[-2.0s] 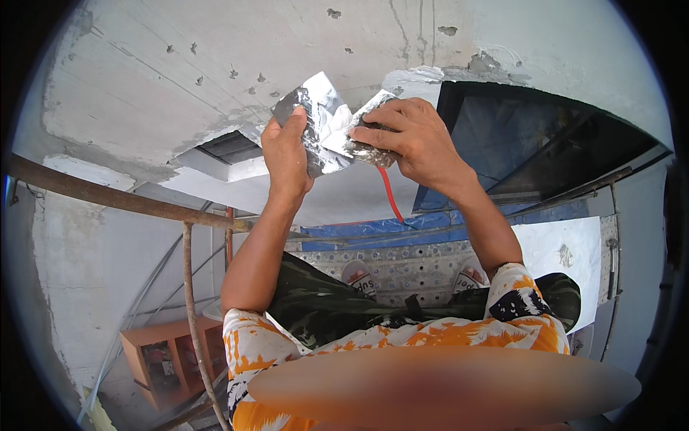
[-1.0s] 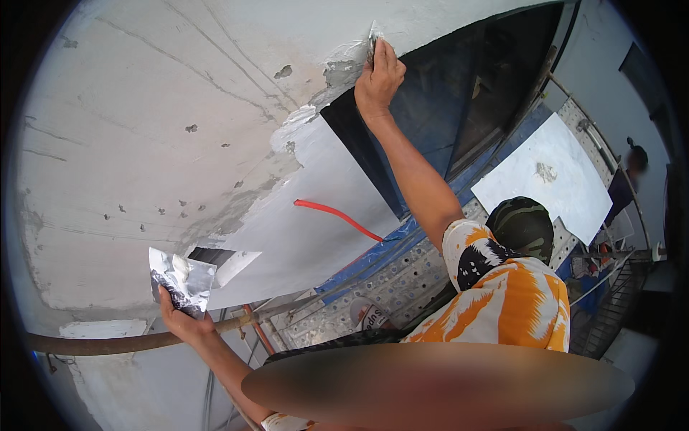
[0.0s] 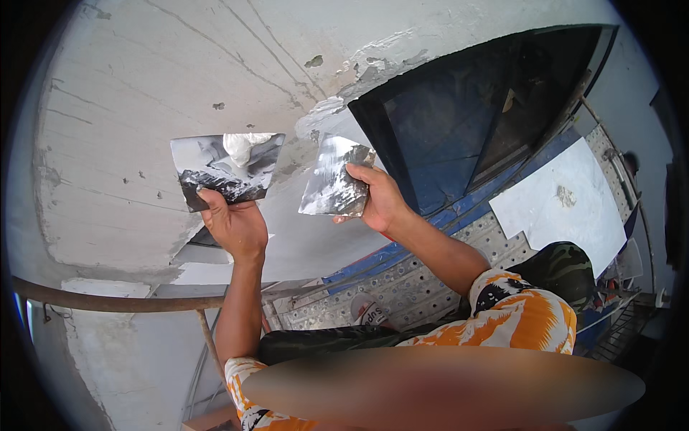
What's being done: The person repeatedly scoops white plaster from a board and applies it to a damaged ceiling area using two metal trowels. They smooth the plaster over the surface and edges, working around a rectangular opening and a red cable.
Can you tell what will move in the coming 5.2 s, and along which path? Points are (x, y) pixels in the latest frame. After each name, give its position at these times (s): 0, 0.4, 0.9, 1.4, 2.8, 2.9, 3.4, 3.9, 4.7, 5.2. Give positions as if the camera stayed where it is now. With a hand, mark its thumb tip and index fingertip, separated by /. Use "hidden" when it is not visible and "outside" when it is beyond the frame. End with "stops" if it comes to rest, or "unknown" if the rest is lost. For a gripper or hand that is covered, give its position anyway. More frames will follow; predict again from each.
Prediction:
flat steel plastering blade: (226, 169) (302, 202) (324, 263) (314, 261) (290, 247) (288, 239) (251, 236) (261, 239) (261, 239) (245, 239)
flat steel plastering blade: (337, 178) (381, 139) (330, 77) (343, 81) (343, 121) (301, 223) (373, 62) (331, 48) (340, 65) (346, 147)
left hand: (207, 196)/(217, 169) (293, 213)/(298, 193) (313, 278)/(315, 263) (307, 274)/(305, 259) (266, 246)/(279, 235) (265, 237)/(280, 226) (222, 233)/(233, 217) (231, 236)/(244, 222) (233, 236)/(245, 221) (218, 238)/(228, 221)
right hand: (347, 168)/(331, 169) (396, 128)/(382, 122) (332, 97)/(348, 67) (349, 99)/(351, 71) (347, 138)/(338, 128) (317, 220)/(297, 218) (386, 65)/(390, 55) (343, 47)/(345, 40) (353, 60)/(357, 51) (359, 143)/(358, 125)

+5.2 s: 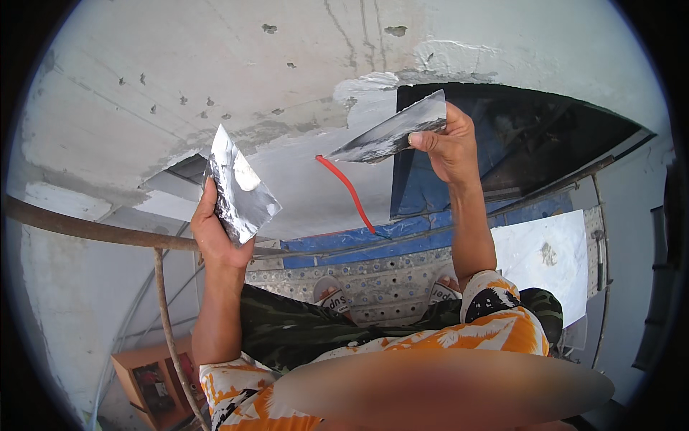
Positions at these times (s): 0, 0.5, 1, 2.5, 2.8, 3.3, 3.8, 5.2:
flat steel plastering blade: (239, 189) (228, 198) (230, 201) (292, 181) (298, 178) (252, 148) (241, 174) (225, 204)
flat steel plastering blade: (394, 131) (516, 75) (418, 78) (330, 175) (392, 153) (343, 190) (405, 134) (450, 84)
left hand: (208, 179)/(225, 162) (199, 187)/(216, 172) (201, 190)/(218, 176) (285, 197)/(282, 166) (282, 186)/(283, 168) (236, 179)/(241, 151) (233, 196)/(236, 179) (203, 193)/(221, 191)
right hand: (411, 133)/(416, 115) (499, 88)/(512, 72) (423, 99)/(424, 73) (353, 166)/(337, 160) (400, 156)/(379, 140) (355, 174)/(338, 169) (413, 135)/(412, 120) (439, 92)/(451, 81)

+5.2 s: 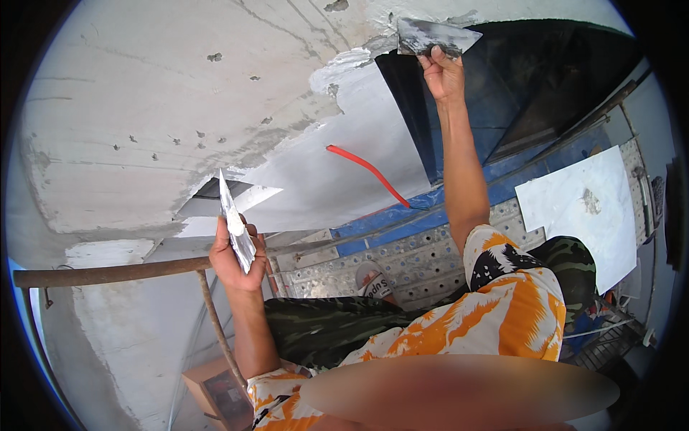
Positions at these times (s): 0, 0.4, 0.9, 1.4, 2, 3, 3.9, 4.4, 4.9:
flat steel plastering blade: (237, 224) (239, 223) (240, 187) (306, 192) (303, 202) (277, 219) (248, 195) (250, 182) (282, 172)
flat steel plastering blade: (435, 38) (439, 38) (325, 195) (402, 82) (351, 68) (356, 76) (262, 122) (443, 112) (619, 232)
left hand: (215, 219)/(229, 213) (224, 219)/(233, 201) (242, 212)/(228, 189) (293, 213)/(298, 189) (287, 223)/(292, 201) (265, 242)/(267, 220) (229, 192)/(242, 179) (239, 169)/(253, 154) (272, 159)/(282, 154)
right hand: (426, 49)/(435, 33) (441, 48)/(448, 31) (336, 181)/(321, 169) (397, 91)/(404, 76) (352, 101)/(363, 72) (354, 97)/(372, 67) (299, 148)/(275, 124) (473, 138)/(457, 117) (615, 242)/(617, 231)

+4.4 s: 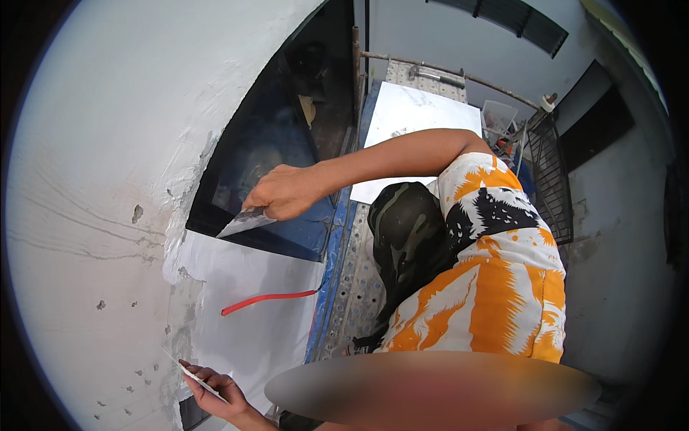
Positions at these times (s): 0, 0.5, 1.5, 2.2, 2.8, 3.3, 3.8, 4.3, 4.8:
flat steel plastering blade: (199, 379) (212, 356) (235, 330) (237, 326) (238, 324) (247, 314) (315, 196) (321, 167) (303, 179)
flat steel plastering blade: (245, 221) (438, 120) (411, 144) (421, 147) (409, 152) (404, 161) (381, 138) (379, 143) (341, 146)
left hand: (184, 377)/(181, 359) (197, 354)/(200, 345) (218, 326)/(223, 318) (219, 322)/(222, 312) (219, 321)/(222, 311) (226, 310)/(230, 301) (295, 193)/(301, 187) (302, 161)/(303, 156) (283, 176)/(290, 169)
right hand: (275, 215)/(257, 213) (444, 127)/(437, 121) (427, 145)/(416, 146) (432, 157)/(422, 150) (420, 154)/(410, 153) (415, 156)/(409, 157) (391, 145)/(378, 136) (391, 149)/(377, 140) (357, 149)/(339, 144)

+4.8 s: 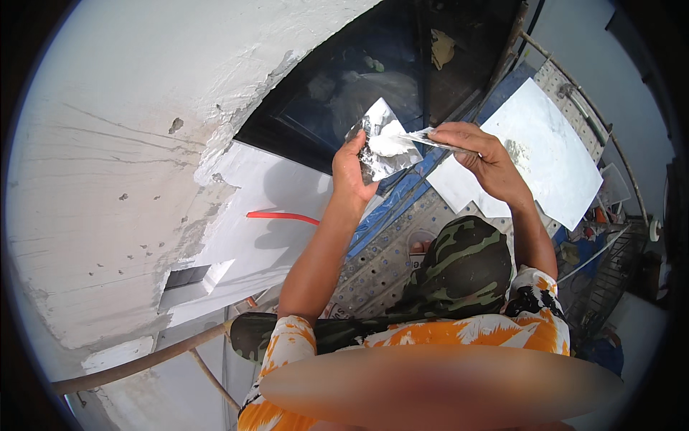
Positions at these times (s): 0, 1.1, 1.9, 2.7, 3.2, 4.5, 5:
flat steel plastering blade: (382, 142) (228, 261) (231, 283) (231, 260) (231, 248) (208, 289) (204, 291)
flat steel plastering blade: (436, 140) (274, 211) (255, 234) (239, 254) (223, 240) (264, 98) (230, 140)
left hand: (361, 129)/(374, 124) (203, 258)/(217, 246) (204, 282)/(208, 274) (216, 252)/(222, 243) (213, 247)/(222, 238) (188, 291)/(189, 275) (187, 293)/(186, 281)
right hand: (452, 156)/(435, 137) (293, 201)/(272, 212) unknown

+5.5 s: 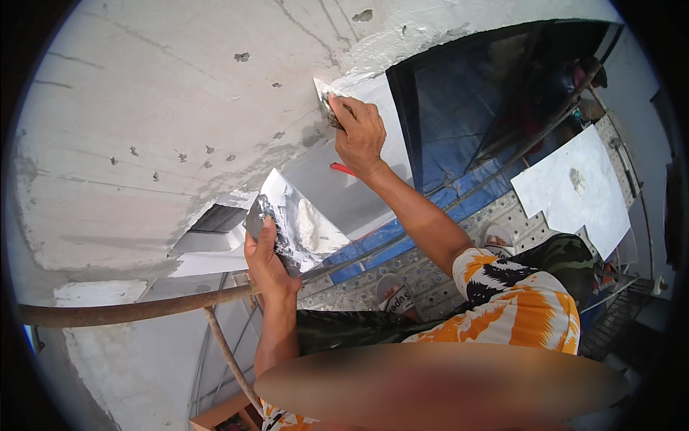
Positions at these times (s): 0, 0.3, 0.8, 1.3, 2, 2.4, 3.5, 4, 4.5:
flat steel plastering blade: (293, 223) (288, 226) (263, 216) (272, 218) (264, 212) (251, 216) (259, 213) (243, 223) (238, 221)
flat steel plastering blade: (329, 103) (393, 80) (333, 189) (311, 214) (325, 202) (390, 103) (320, 102) (320, 111) (305, 140)
left hand: (267, 220)/(267, 205) (262, 223)/(264, 209) (244, 216)/(251, 205) (252, 212)/(252, 203) (245, 212)/(242, 203) (226, 220)/(225, 210) (236, 213)/(234, 201) (220, 225)/(221, 211) (226, 219)/(232, 210)
right hand: (350, 120)/(339, 93) (392, 99)/(395, 74) (346, 190)/(316, 191) (338, 208)/(315, 216) (350, 199)/(328, 200) (388, 125)/(390, 105) (314, 117)/(334, 84) (320, 127)/(332, 95) (314, 162)/(301, 140)

